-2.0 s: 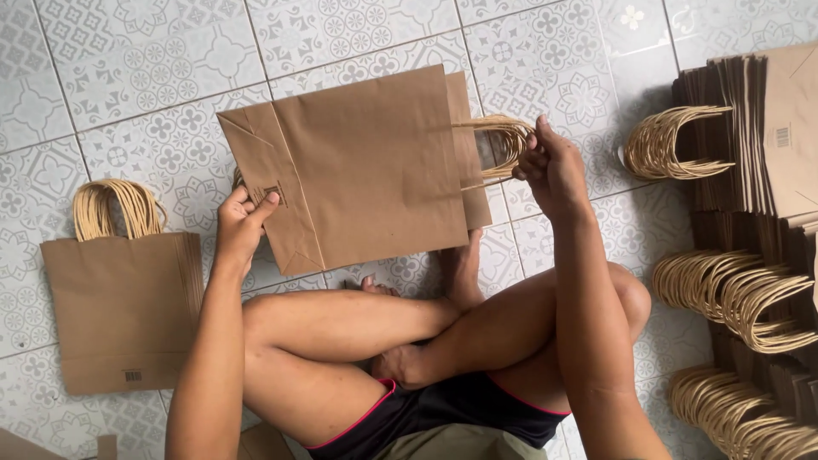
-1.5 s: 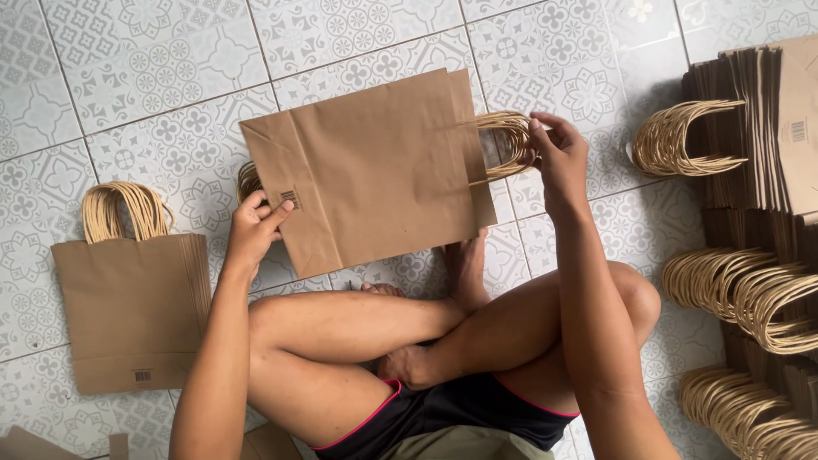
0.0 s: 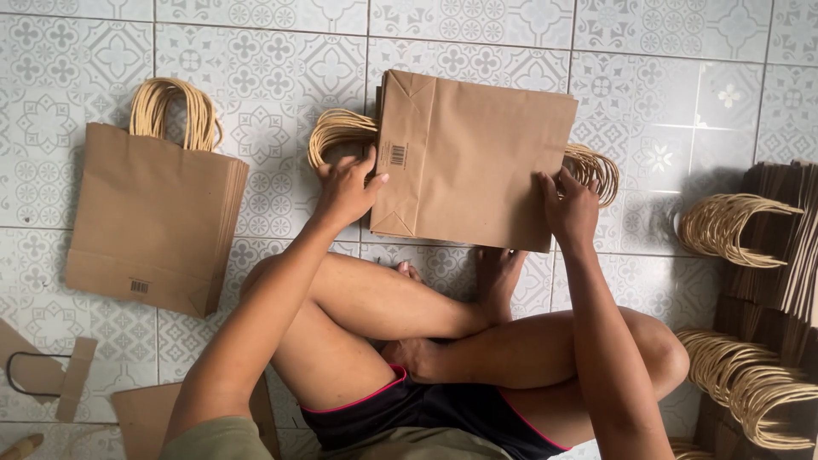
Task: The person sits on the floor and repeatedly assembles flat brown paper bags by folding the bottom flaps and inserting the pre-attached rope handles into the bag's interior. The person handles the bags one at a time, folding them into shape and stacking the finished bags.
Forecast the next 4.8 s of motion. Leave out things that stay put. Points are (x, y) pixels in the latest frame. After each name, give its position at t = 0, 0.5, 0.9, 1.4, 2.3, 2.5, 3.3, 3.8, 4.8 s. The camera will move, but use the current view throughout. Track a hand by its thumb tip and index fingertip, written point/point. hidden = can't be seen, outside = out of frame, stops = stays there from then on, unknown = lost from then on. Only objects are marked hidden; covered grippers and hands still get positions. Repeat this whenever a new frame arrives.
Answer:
brown paper bag with rope handles: (472, 161) (471, 160) (469, 159) (506, 160) stops
brown paper bag with rope handles: (151, 218) (151, 218) (151, 218) (151, 218) (156, 238) (158, 245) outside outside (633, 430)
left hand: (384, 179)/(375, 150) (382, 185)/(373, 148) (383, 186)/(372, 150) (285, 217)/(271, 192) (201, 326)/(202, 323) (197, 317)/(210, 315) outside outside outside
right hand: (540, 177)/(560, 168) (539, 176)/(558, 165) (529, 179)/(557, 159) (484, 150)/(494, 143) (236, 195)/(233, 172) (238, 194)/(245, 184) outside outside (705, 449)/(632, 440)

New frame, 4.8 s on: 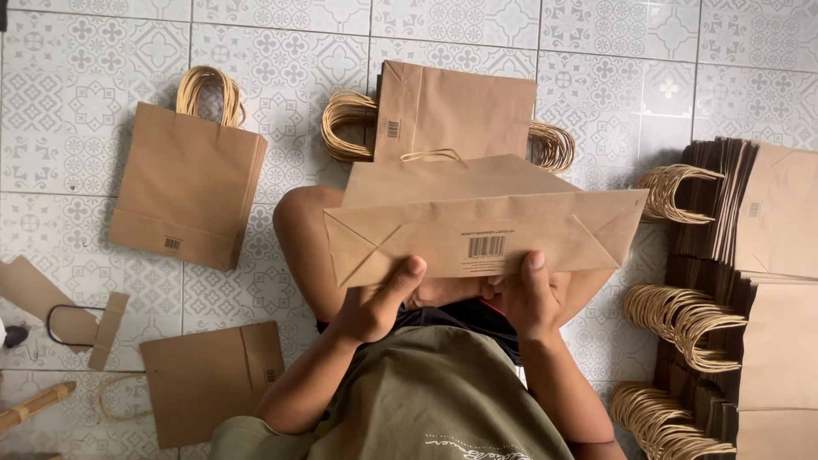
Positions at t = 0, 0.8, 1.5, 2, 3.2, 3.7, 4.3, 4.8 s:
brown paper bag with rope handles: (479, 211) (496, 187) (485, 189) (471, 182) (467, 165) (484, 211) (483, 228) (504, 244)
left hand: (433, 268)/(420, 289) (375, 216)/(373, 257) (401, 228)/(375, 255) (351, 183)/(334, 236) (372, 173)/(353, 149) (386, 194)/(377, 183) (410, 209)/(401, 212) (420, 213)/(417, 205)
right hand: (547, 249)/(507, 262) (634, 243)/(580, 260) (601, 224)/(625, 190) (602, 222)/(573, 239) (539, 222)/(551, 204) (581, 221)/(581, 222) (559, 237)/(577, 241) (556, 242)/(533, 239)

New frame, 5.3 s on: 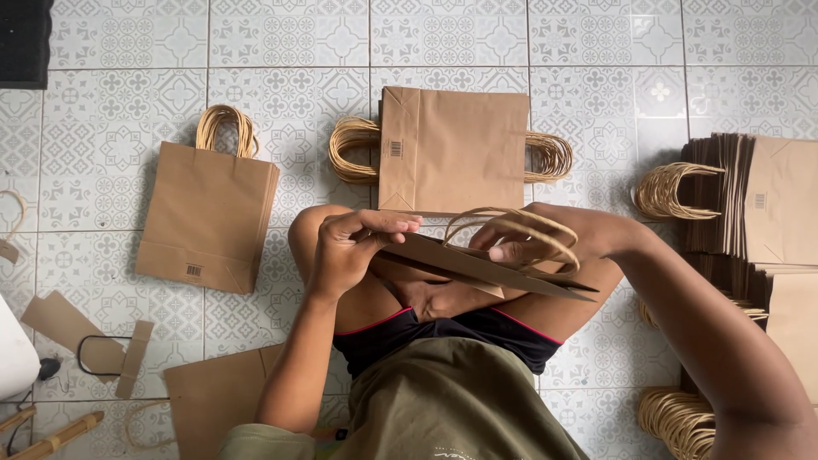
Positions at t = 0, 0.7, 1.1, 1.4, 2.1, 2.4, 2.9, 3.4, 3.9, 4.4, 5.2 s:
brown paper bag with rope handles: (476, 264) (485, 254) (518, 213) (522, 195) (541, 219) (552, 215) (501, 251) (457, 260) (473, 243) (469, 209) (471, 132)
left hand: (408, 233)/(409, 232) (468, 256)/(466, 218) (451, 242)/(454, 243) (452, 241)/(455, 232) (439, 282)/(433, 287) (471, 271)/(479, 255) (423, 183)/(402, 137) (412, 186)/(394, 135) (377, 255)/(372, 242) (347, 210)/(377, 199) (421, 156)/(390, 130)
right hand: (498, 250)/(482, 254) (491, 245)/(492, 242) (550, 164)/(539, 145) (544, 149)/(536, 120) (587, 125)/(576, 100) (556, 146)/(550, 138) (565, 193)/(508, 206) (518, 296)/(496, 272) (557, 274)/(548, 271) (563, 243)/(554, 234) (533, 186)/(544, 182)

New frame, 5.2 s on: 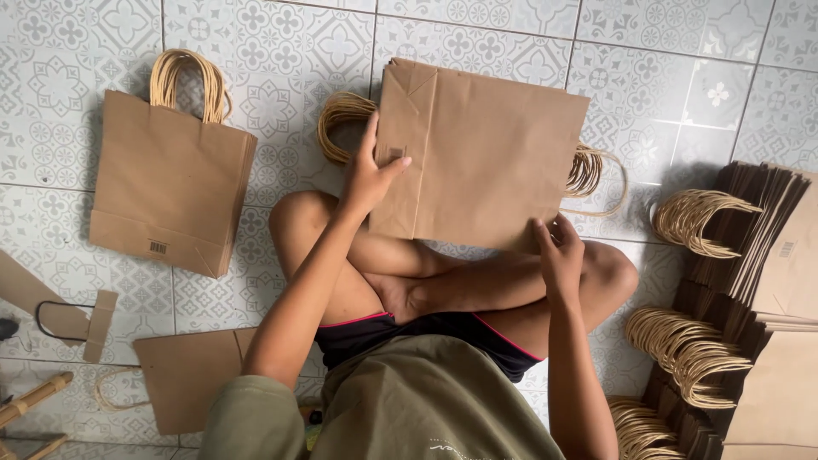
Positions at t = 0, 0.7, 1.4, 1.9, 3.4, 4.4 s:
brown paper bag with rope handles: (479, 158) (470, 149) (452, 161) stops
left hand: (411, 163)/(376, 117) (404, 174)/(381, 138) (369, 211)/(379, 199) (365, 211)/(369, 188) (383, 214)/(378, 176) (383, 205)/(379, 172)
right hand: (538, 224)/(551, 215) (518, 174)/(550, 152) (380, 239)/(383, 196) (383, 217)/(386, 187) (395, 217)/(401, 192) (395, 215)/(400, 193)

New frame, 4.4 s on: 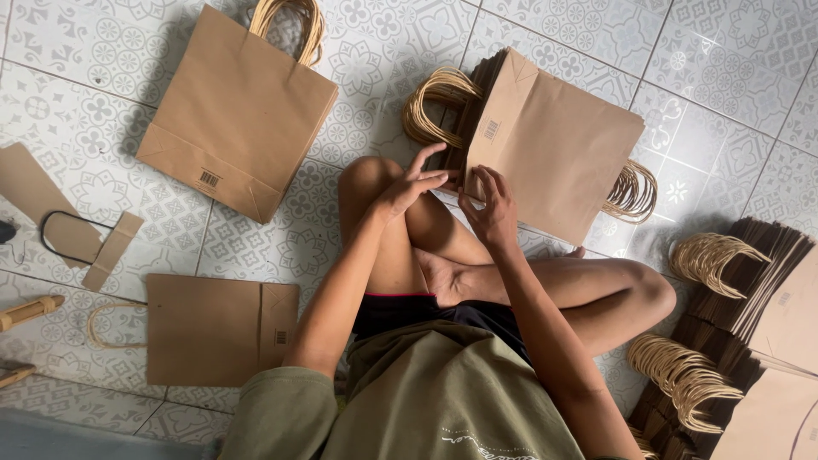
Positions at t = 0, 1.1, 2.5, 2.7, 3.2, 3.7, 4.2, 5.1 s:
brown paper bag with rope handles: (555, 147) (539, 148) (534, 144) stops
brown paper bag with rope handles: (236, 114) (236, 114) (236, 114) (236, 114) (236, 114) (236, 114) (203, 127) (318, 249)
left hand: (445, 179)/(444, 146) (466, 115)/(438, 105) (516, 111)/(474, 121) (523, 110)/(476, 111) (377, 158)/(370, 143) (225, 235)/(209, 237) (217, 225)/(209, 230) (450, 357)/(422, 363)
right hand: (462, 190)/(474, 169) (601, 170)/(602, 172) (594, 137)/(595, 171) (592, 140)/(590, 170) (572, 156)/(572, 175) (323, 156)/(328, 132) (301, 119)/(307, 98) (555, 224)/(521, 237)

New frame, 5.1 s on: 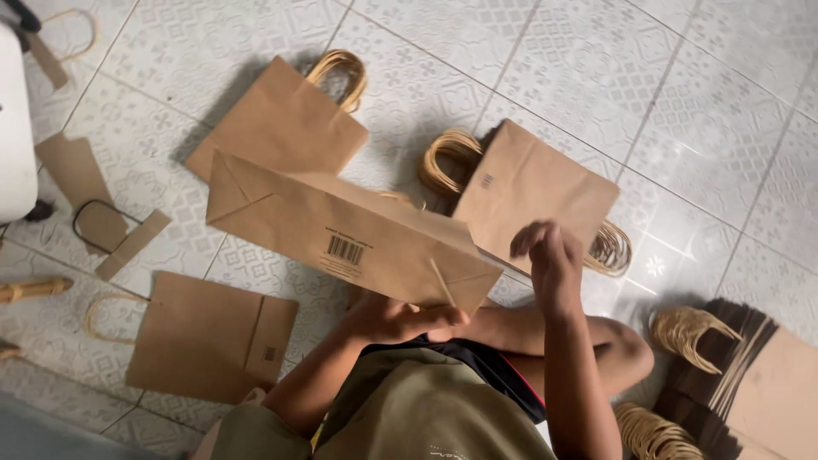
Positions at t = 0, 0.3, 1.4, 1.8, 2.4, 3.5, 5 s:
brown paper bag with rope handles: (351, 230) (458, 281) (582, 306) (592, 312) (617, 322) (564, 287) (596, 279)
left hand: (460, 328)/(432, 338) (598, 403)/(594, 396) (532, 292)/(516, 316) (515, 311)/(520, 310) (602, 304)/(560, 329) (524, 264)/(511, 303) (575, 250)/(562, 215)
right hand: (557, 230)/(528, 246) (601, 398)/(584, 392) (730, 405)/(684, 378) (607, 350)/(587, 353) (591, 311)/(574, 343) (655, 345)/(612, 363) (754, 362)/(684, 370)

